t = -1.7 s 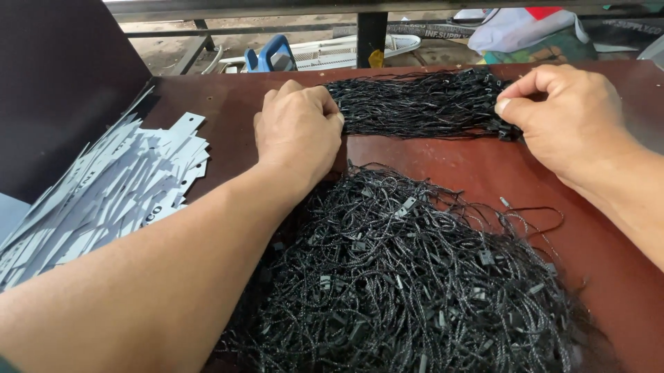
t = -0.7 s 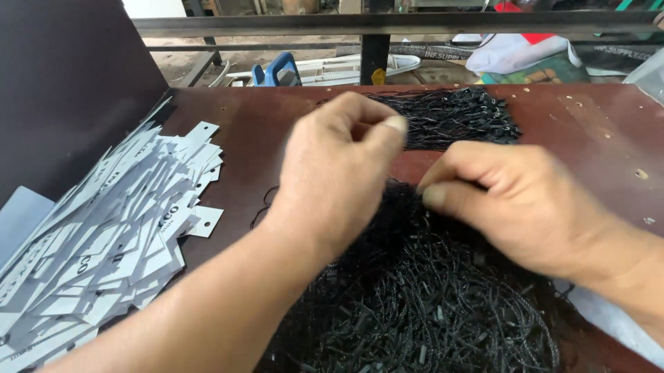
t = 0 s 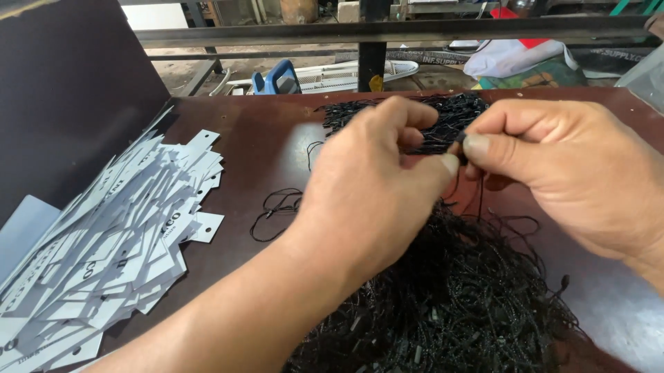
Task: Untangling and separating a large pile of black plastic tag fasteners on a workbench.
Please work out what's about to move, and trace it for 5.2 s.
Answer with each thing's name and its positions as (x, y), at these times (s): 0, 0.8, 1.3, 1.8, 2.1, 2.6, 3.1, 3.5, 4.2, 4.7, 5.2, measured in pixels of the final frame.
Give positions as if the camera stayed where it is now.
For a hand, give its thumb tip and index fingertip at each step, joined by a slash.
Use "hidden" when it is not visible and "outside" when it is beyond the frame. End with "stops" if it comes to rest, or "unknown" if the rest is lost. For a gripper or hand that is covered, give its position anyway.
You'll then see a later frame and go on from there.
black string tag fastener: (459, 178) (481, 143) (469, 146) (460, 103) (428, 117) (423, 129) hidden hidden hidden hidden hidden
left hand: (449, 159)/(433, 125) (493, 142)/(490, 144) (449, 155)/(452, 166) (383, 125)/(383, 135) (340, 116)/(341, 125) (348, 130)/(350, 138) (328, 126)/(342, 122) (377, 165)/(396, 155) (376, 183)/(393, 179) stops
right hand: (465, 143)/(460, 155) (481, 119)/(466, 124) (497, 131)/(502, 133) (553, 83)/(546, 81) (505, 116)/(510, 113) (491, 119)/(491, 116) (507, 116)/(502, 108) (445, 217)/(431, 205) (461, 189)/(461, 200) (471, 192)/(461, 188) (460, 194)/(465, 201)

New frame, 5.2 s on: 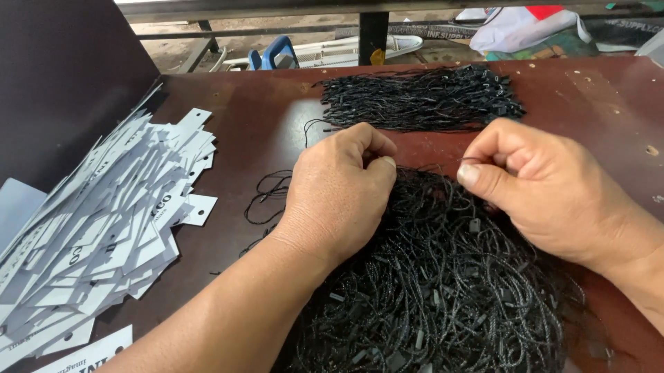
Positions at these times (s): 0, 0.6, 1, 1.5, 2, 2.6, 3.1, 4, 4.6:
black string tag fastener: (446, 168) (456, 169) (450, 161) (462, 172) (475, 168) (523, 62) (432, 87) (427, 115) (429, 112)
left hand: (379, 162)/(396, 160) (401, 165)/(406, 167) (400, 165)/(402, 171) (400, 163)/(404, 170) (457, 147)/(433, 108) (433, 96)/(421, 121) (323, 99)/(325, 112) (343, 113)/(343, 119) (336, 112)/(341, 118)
right hand: (465, 173)/(470, 180) (483, 163)/(464, 154) (470, 159)/(474, 159) (480, 163)/(474, 153) (486, 146)/(478, 132) (618, 23)/(606, 3) (538, 74)/(534, 73) (517, 111)/(511, 115) (528, 106)/(519, 108)

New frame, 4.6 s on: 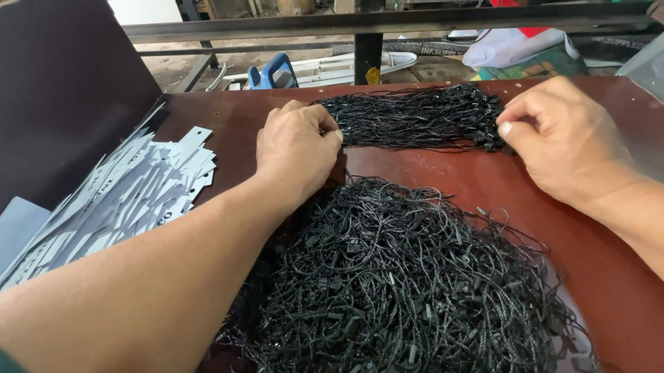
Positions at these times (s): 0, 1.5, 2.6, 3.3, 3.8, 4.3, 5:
black string tag fastener: hidden (497, 176) (446, 173) (462, 165) (473, 155) (459, 121) (421, 123)
left hand: (332, 131)/(337, 137) (491, 169)/(476, 183) (379, 183)/(371, 212) (435, 153)/(427, 180) (494, 170)/(454, 120) (353, 144)/(354, 170) (351, 124)/(348, 132)
right hand: (513, 125)/(505, 127) (502, 121)/(485, 129) (503, 148)/(488, 154) (483, 144)/(488, 144) (483, 135)/(479, 132) (556, 80)/(562, 78) (490, 121)/(490, 114)

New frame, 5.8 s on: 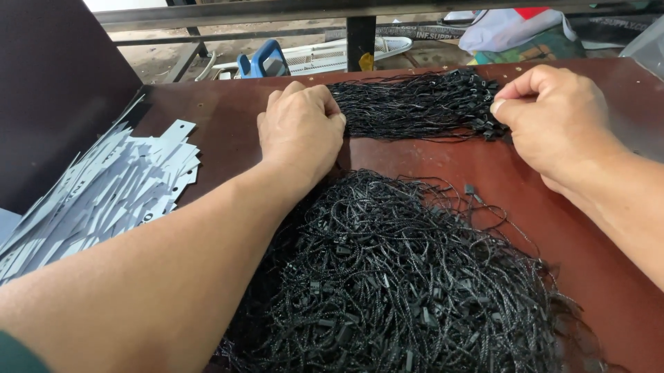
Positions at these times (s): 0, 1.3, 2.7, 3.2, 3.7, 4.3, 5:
black string tag fastener: hidden (471, 201) (417, 120) (414, 125) hidden hidden hidden
left hand: (334, 114)/(339, 124) (354, 116)/(369, 109) (326, 114)/(323, 128) (327, 121)/(325, 132) (311, 110)/(315, 121) (393, 132)/(387, 145) (386, 178)/(383, 186)
right hand: (503, 108)/(499, 110) (480, 193)/(480, 200) (508, 113)/(503, 118) (504, 119)/(497, 122) (527, 115)/(512, 100) (473, 252)/(474, 235) (447, 190)/(435, 188)

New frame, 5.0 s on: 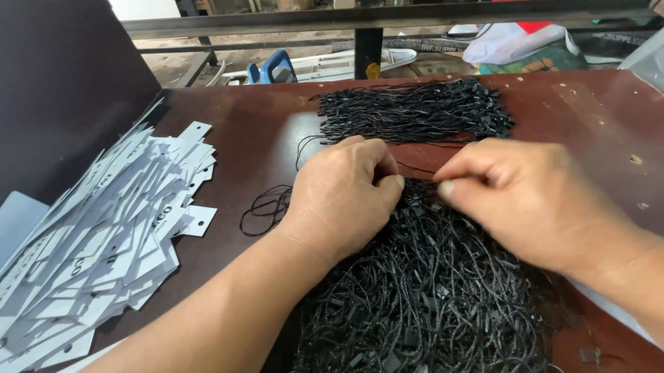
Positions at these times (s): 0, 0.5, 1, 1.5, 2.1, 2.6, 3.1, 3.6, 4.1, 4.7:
black string tag fastener: (425, 182) (452, 190) (465, 194) (466, 200) (474, 201) (467, 199) (475, 206) (471, 189) (493, 148) (479, 156)
left hand: (392, 177)/(389, 184) (395, 175)/(389, 184) (394, 174)/(388, 187) (395, 175)/(386, 186) (394, 177)/(387, 185) (393, 175)/(387, 185) (391, 176)/(386, 187) (435, 159)/(424, 136) (486, 165)/(480, 144) (471, 137)/(462, 156)
right hand: (449, 189)/(438, 187) (475, 196)/(476, 202) (487, 199)/(492, 211) (488, 206)/(482, 203) (501, 202)/(494, 208) (487, 200)/(491, 210) (498, 208)/(504, 217) (493, 175)/(500, 134) (493, 132)/(489, 106) (509, 152)/(478, 159)

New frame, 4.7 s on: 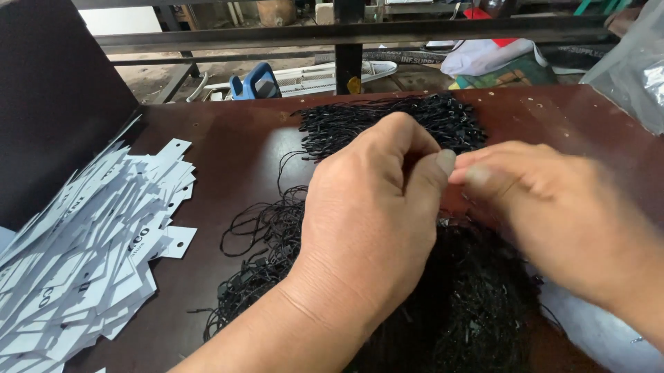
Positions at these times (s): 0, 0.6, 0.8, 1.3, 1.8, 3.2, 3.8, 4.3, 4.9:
black string tag fastener: (450, 172) (414, 195) (440, 190) (468, 117) (427, 110) hidden hidden hidden hidden
black string tag fastener: hidden hidden hidden hidden hidden hidden (457, 225) (466, 235) (495, 213)
left hand: (440, 156)/(432, 175) (407, 163)/(410, 187) (442, 176)/(421, 212) (451, 160)/(452, 191) (333, 113)/(331, 135) (290, 121)/(309, 119) (390, 227)/(379, 215) (381, 217)/(374, 218) (395, 203)/(384, 203)
right hand: (478, 168)/(450, 174) (459, 202)/(448, 164) (430, 212)/(416, 192) (519, 43)/(495, 48) (529, 108)/(507, 97) (504, 124)/(488, 116) (475, 230)/(470, 234) (483, 234)/(494, 243) (508, 208)/(513, 193)

